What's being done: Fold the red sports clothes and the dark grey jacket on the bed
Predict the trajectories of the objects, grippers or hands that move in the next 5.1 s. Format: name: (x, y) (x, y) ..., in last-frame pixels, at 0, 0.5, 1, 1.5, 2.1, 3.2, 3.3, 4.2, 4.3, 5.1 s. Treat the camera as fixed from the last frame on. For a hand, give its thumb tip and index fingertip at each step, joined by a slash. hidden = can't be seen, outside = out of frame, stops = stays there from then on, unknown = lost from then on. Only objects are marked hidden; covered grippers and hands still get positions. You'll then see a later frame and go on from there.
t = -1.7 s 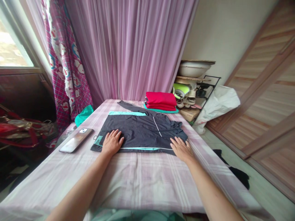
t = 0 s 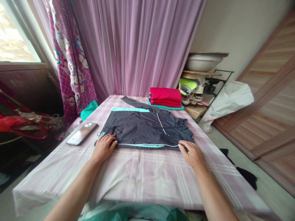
right hand: (179, 145)/(177, 144) (172, 142)/(169, 140) (146, 140)/(145, 134) (154, 140)/(155, 135) stops

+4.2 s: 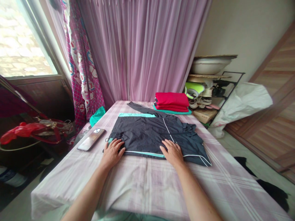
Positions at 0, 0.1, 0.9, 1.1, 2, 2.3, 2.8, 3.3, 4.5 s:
right hand: (162, 146)/(161, 142) (162, 146)/(161, 142) (162, 146)/(161, 142) (162, 147)/(161, 142) (182, 140)/(178, 139) (183, 141)/(180, 139) (185, 141)/(182, 138) (185, 141)/(184, 138) (182, 142)/(179, 141)

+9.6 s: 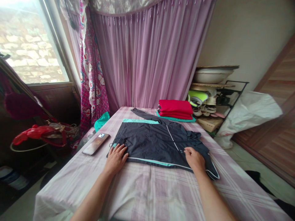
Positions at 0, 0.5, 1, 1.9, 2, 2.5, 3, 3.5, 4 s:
right hand: (187, 150)/(184, 150) (188, 151)/(185, 150) (188, 151)/(185, 150) (189, 151)/(188, 148) (189, 150)/(186, 149) (187, 151)/(185, 150) (184, 145)/(182, 147) (177, 120)/(176, 120) (172, 122)/(173, 123)

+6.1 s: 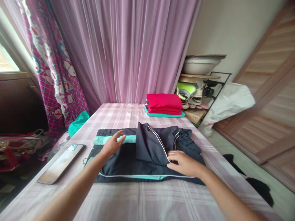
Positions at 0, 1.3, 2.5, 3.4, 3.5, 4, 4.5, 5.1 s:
dark grey jacket with teal trim: (145, 151) (147, 153) (147, 157) (145, 155) stops
left hand: (125, 136)/(124, 132) (119, 150)/(121, 148) (147, 149)/(143, 153) (116, 167)/(115, 166) (115, 152)/(116, 152) (114, 133)/(114, 131) (114, 130)/(115, 127) (121, 140)/(118, 133)
right hand: (168, 165)/(172, 168) (174, 156)/(166, 153) (178, 152)/(173, 152) (176, 145)/(170, 142) (174, 141)/(170, 140) (166, 132)/(167, 135) (167, 134)/(162, 128) (144, 141)/(145, 134)

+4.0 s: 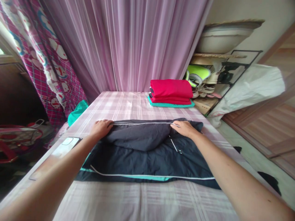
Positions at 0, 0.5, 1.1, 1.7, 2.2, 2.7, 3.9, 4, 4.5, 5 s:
left hand: (113, 125)/(113, 123) (112, 122)/(114, 119) (120, 133)/(117, 125) (120, 133)/(117, 124) (121, 133)/(118, 125) (151, 152)/(147, 146) (131, 135)/(128, 126) (131, 136)/(128, 126) unknown
right hand: (171, 125)/(172, 127) (172, 127)/(167, 120) (146, 134)/(147, 126) (176, 126)/(172, 124) (171, 119)/(171, 117) (175, 120)/(171, 119) (161, 130)/(161, 124) (161, 128)/(161, 124) (153, 128)/(155, 124) (165, 126)/(168, 123)

